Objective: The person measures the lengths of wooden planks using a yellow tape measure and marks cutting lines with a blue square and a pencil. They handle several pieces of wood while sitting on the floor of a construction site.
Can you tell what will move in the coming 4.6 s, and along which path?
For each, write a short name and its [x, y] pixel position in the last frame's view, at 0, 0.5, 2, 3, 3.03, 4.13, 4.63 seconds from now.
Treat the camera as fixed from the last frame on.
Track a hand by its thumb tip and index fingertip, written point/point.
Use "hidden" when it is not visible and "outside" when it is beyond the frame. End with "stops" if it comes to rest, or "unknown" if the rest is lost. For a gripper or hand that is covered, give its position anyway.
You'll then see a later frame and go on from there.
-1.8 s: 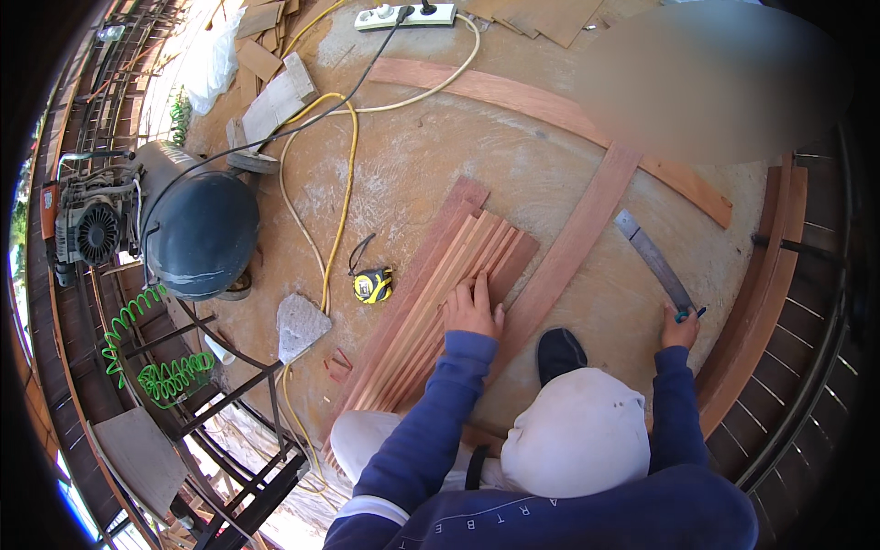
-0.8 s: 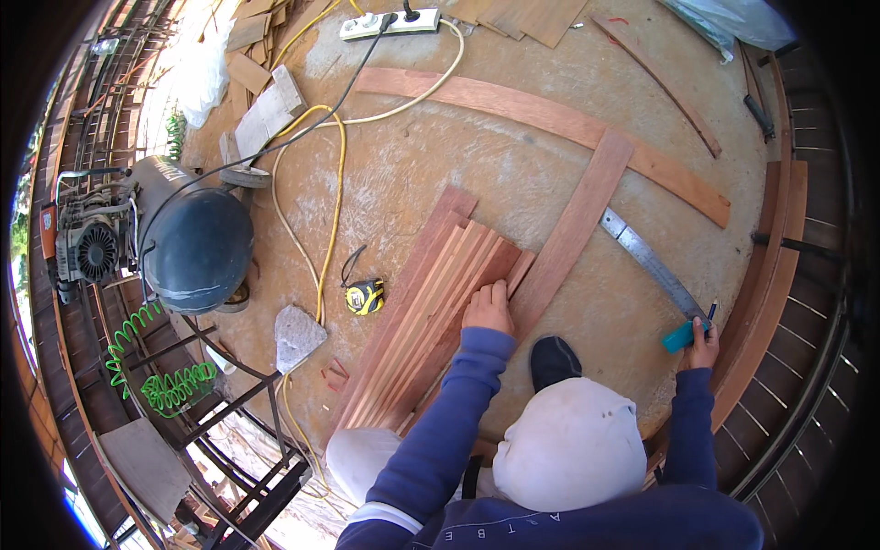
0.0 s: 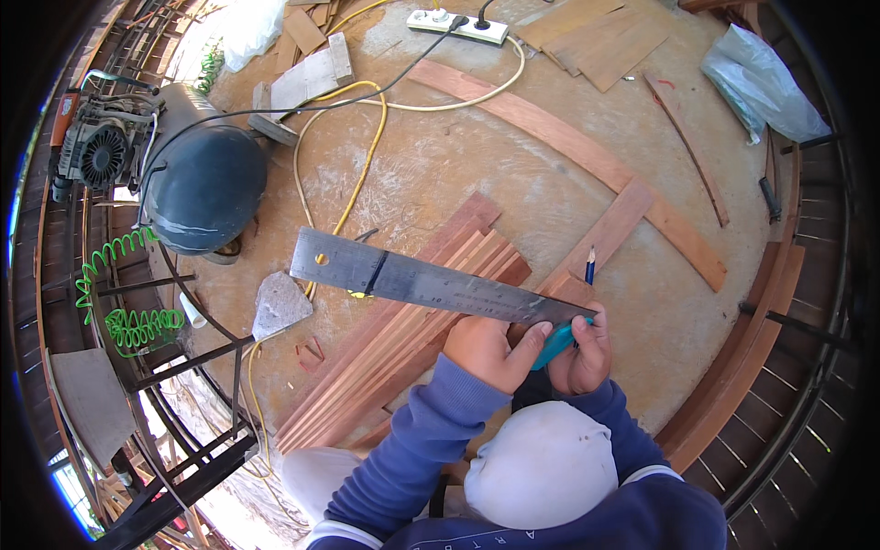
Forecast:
steel try square with turquoise handle: [461, 291] [480, 257] [494, 246] [616, 228] [606, 230] [470, 270] [484, 251]
blue pencil: [590, 271] [590, 266] [581, 288] [662, 306] [657, 304] [602, 305] [610, 307]
reddish wooden plank: [495, 357] [508, 348] [508, 343] [518, 339] stops
reddish wooden plank: [435, 351] [435, 351] [435, 351] [435, 351] [435, 351] [479, 341] [486, 342]
left hand: [542, 327]/[535, 317] [558, 322]/[545, 315] [551, 302]/[542, 299] [480, 318]/[465, 287] [480, 319]/[465, 287] [512, 327]/[529, 299] [549, 311]/[543, 306]
right hand: [577, 319]/[574, 306] [586, 325]/[568, 289] [616, 333]/[594, 283] [648, 307]/[646, 308] [644, 307]/[642, 308] [580, 317]/[581, 309] [587, 324]/[584, 313]

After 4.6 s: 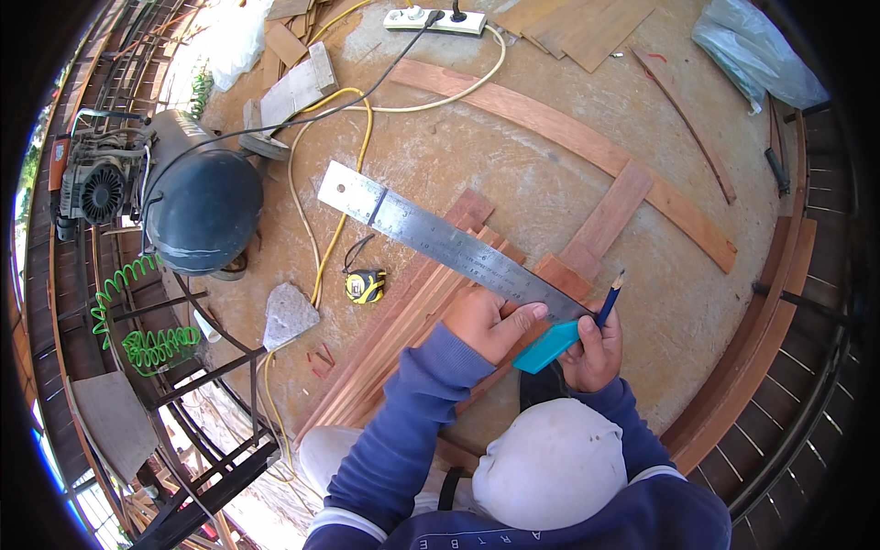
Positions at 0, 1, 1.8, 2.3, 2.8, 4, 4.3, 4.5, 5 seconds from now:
steel try square with turquoise handle: [467, 254] [499, 234] [504, 235] [492, 233] [485, 228] [492, 227] [542, 250] [542, 251] [593, 243]
blue pencil: [609, 301] [646, 334] [649, 343] [640, 316] [585, 278] [630, 291] [621, 289] [607, 310] [648, 315]
reddish wooden plank: [481, 344] [501, 347] [500, 350] [495, 348] [495, 342] [500, 326] [499, 332] [541, 256] [541, 256]
reddish wooden plank: [419, 335] [419, 335] [419, 335] [419, 335] [419, 335] [419, 335] [419, 335] [419, 335] [446, 331]
left hand: [541, 310]/[537, 304] [570, 311]/[542, 323] [571, 317]/[559, 313] [568, 308]/[549, 314] [570, 301]/[547, 312] [559, 283]/[537, 293] [550, 307]/[541, 281] [502, 308]/[487, 278] [490, 289]/[488, 273]
right hand: [584, 321]/[583, 309] [600, 326]/[593, 310] [599, 328]/[597, 310] [631, 323]/[625, 296] [618, 317]/[598, 282] [644, 312]/[638, 280] [613, 302]/[618, 293] [583, 317]/[594, 311] [627, 307]/[631, 311]

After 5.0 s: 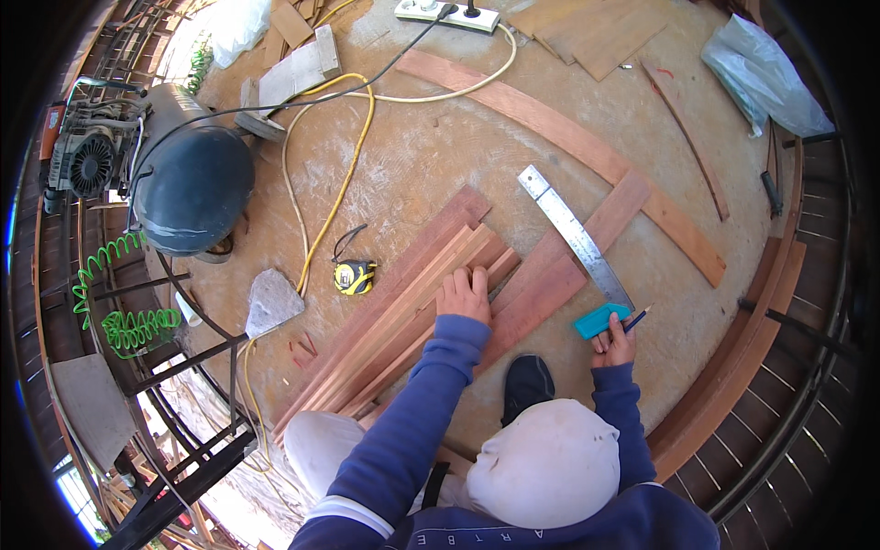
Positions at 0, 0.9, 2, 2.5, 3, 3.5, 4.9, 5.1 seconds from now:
steel try square with turquoise handle: [583, 247] [451, 245] [447, 259] [445, 255] [440, 256] [440, 247] [448, 249] [447, 250]
blue pencil: [634, 322] [600, 324] [606, 344] stops
reddish wooden plank: [440, 330] [461, 348] [457, 361] [458, 358] [459, 357] [462, 353] stops
left hand: [478, 288]/[477, 272] [514, 317]/[515, 294] [524, 330]/[505, 330] [526, 329]/[505, 330] [522, 326]/[503, 325] stops
right hand: [614, 313]/[617, 317] [560, 322]/[562, 314] [562, 343]/[566, 332] [558, 349]/[562, 323] [556, 343]/[558, 330] [560, 338]/[558, 321] [560, 345]/[562, 328] [561, 346]/[560, 327]

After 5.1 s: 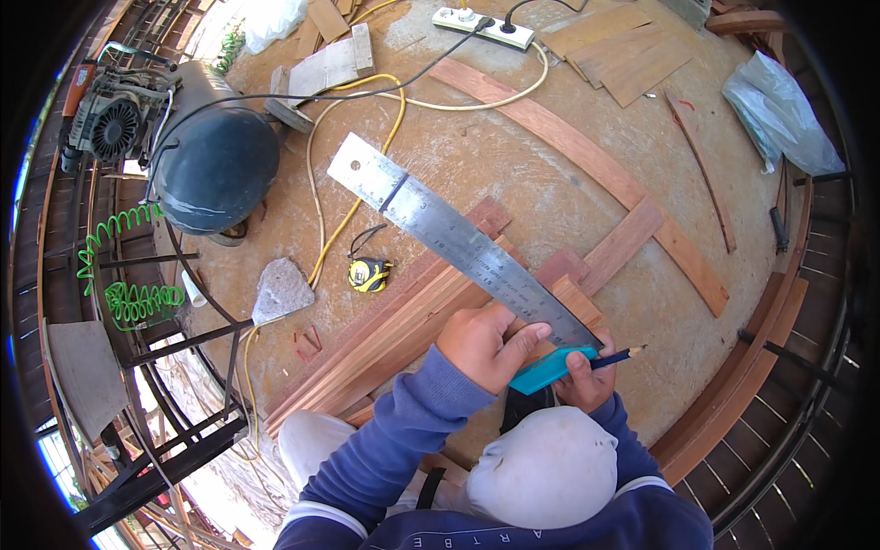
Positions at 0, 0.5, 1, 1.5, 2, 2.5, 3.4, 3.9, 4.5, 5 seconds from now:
steel try square with turquoise handle: [474, 256] [473, 254] [466, 252] [515, 252] [622, 243] [587, 226] [494, 242] [498, 243] stops
blue pencil: [613, 357] [634, 329] [569, 304] [612, 317] [654, 324] [650, 320] [636, 323] stops
reddish wooden plank: [492, 355] [491, 353] [489, 351] [496, 342] [498, 331] stops
reddish wooden plank: [410, 340] [410, 340] [410, 340] [410, 340] [410, 340] [475, 322] [509, 335] [509, 332] [510, 329] [501, 326]
left hand: [544, 332]/[526, 328] [538, 326]/[524, 323] [541, 323]/[529, 317] [554, 313]/[541, 308] [482, 304]/[469, 283] [490, 296]/[476, 271] [567, 325]/[558, 312] [567, 325]/[557, 314] [568, 317]/[555, 309] [568, 317]/[554, 311]
right hand: [574, 358]/[573, 340] [627, 341]/[638, 303] [604, 350]/[578, 301] [591, 334]/[591, 328] [638, 325]/[637, 328] [629, 326]/[630, 325] [612, 340]/[606, 335] [612, 342]/[606, 333] [609, 338]/[601, 321] [609, 336]/[601, 324]

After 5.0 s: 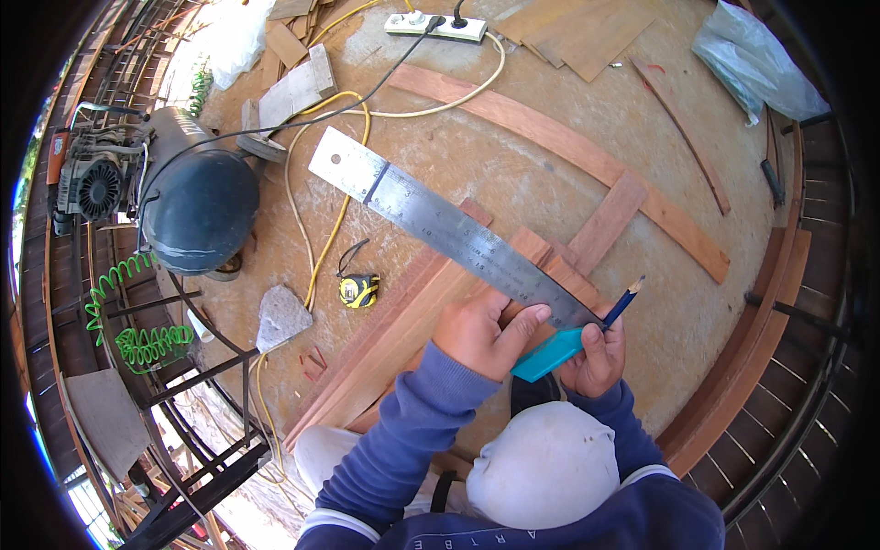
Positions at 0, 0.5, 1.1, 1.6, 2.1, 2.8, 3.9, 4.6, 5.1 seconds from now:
steel try square with turquoise handle: [467, 243] [473, 234] [470, 242] [466, 234] [471, 237] [603, 231] [479, 230] [472, 246] [473, 246]
blue pencil: [622, 304] [622, 300] [618, 300] [576, 282] [612, 305] [650, 300] [620, 295] [629, 315] [629, 319]
reddish wooden plank: [461, 333] [459, 332] [461, 329] [462, 324] [468, 323] [547, 263] stops
light orange wooden plank: [396, 345] [396, 345] [396, 345] [396, 345] [396, 345] [405, 356] [447, 347] [462, 361] [463, 361]
left hand: [543, 311]/[530, 306] [541, 306]/[524, 304] [541, 303]/[524, 305] [543, 305]/[531, 292] [537, 298]/[522, 294] [465, 296]/[450, 283] [498, 310]/[495, 293] [549, 325]/[540, 309] [545, 325]/[541, 309]
right hand: [594, 324]/[586, 311] [596, 321]/[588, 310] [596, 323]/[587, 307] [602, 320]/[589, 277] [629, 331]/[628, 296] [630, 304]/[630, 304] [589, 313]/[592, 304] [592, 338]/[598, 328] [590, 345]/[595, 334]

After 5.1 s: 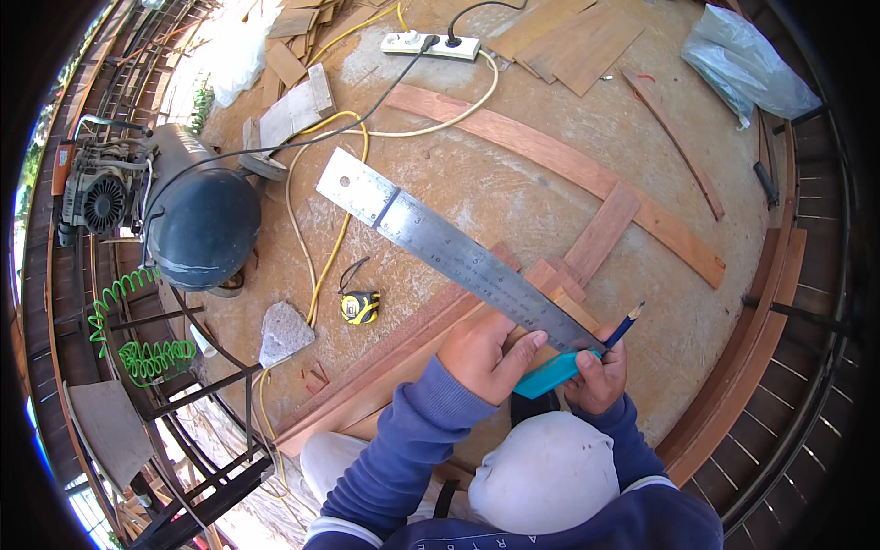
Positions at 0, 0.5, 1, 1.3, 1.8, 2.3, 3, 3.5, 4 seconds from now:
steel try square with turquoise handle: [467, 264] [465, 268] [465, 266] [464, 264] [475, 247] [468, 258] [453, 255] [497, 254] [595, 239]
blue pencil: [622, 329] [620, 331] [620, 330] [621, 330] [619, 318] [617, 324] [568, 304] [615, 325] [647, 313]
light orange wooden plank: [461, 374] [461, 374] [462, 371] [463, 370] [461, 364] [457, 364] [456, 358] [465, 357] [454, 345]
left hand: [538, 338]/[534, 322] [538, 339]/[529, 328] [535, 339]/[528, 328] [539, 336]/[530, 327] [534, 322]/[532, 309] [541, 328]/[526, 326] [538, 317]/[518, 322] [542, 317]/[534, 309] [467, 316]/[454, 300]
right hand: [583, 355]/[588, 345] [581, 356]/[587, 345] [581, 353]/[586, 346] [580, 354]/[586, 346] [584, 343]/[587, 329] [592, 344]/[591, 326] [600, 344]/[582, 304] [600, 336]/[606, 314] [628, 321]/[630, 320]

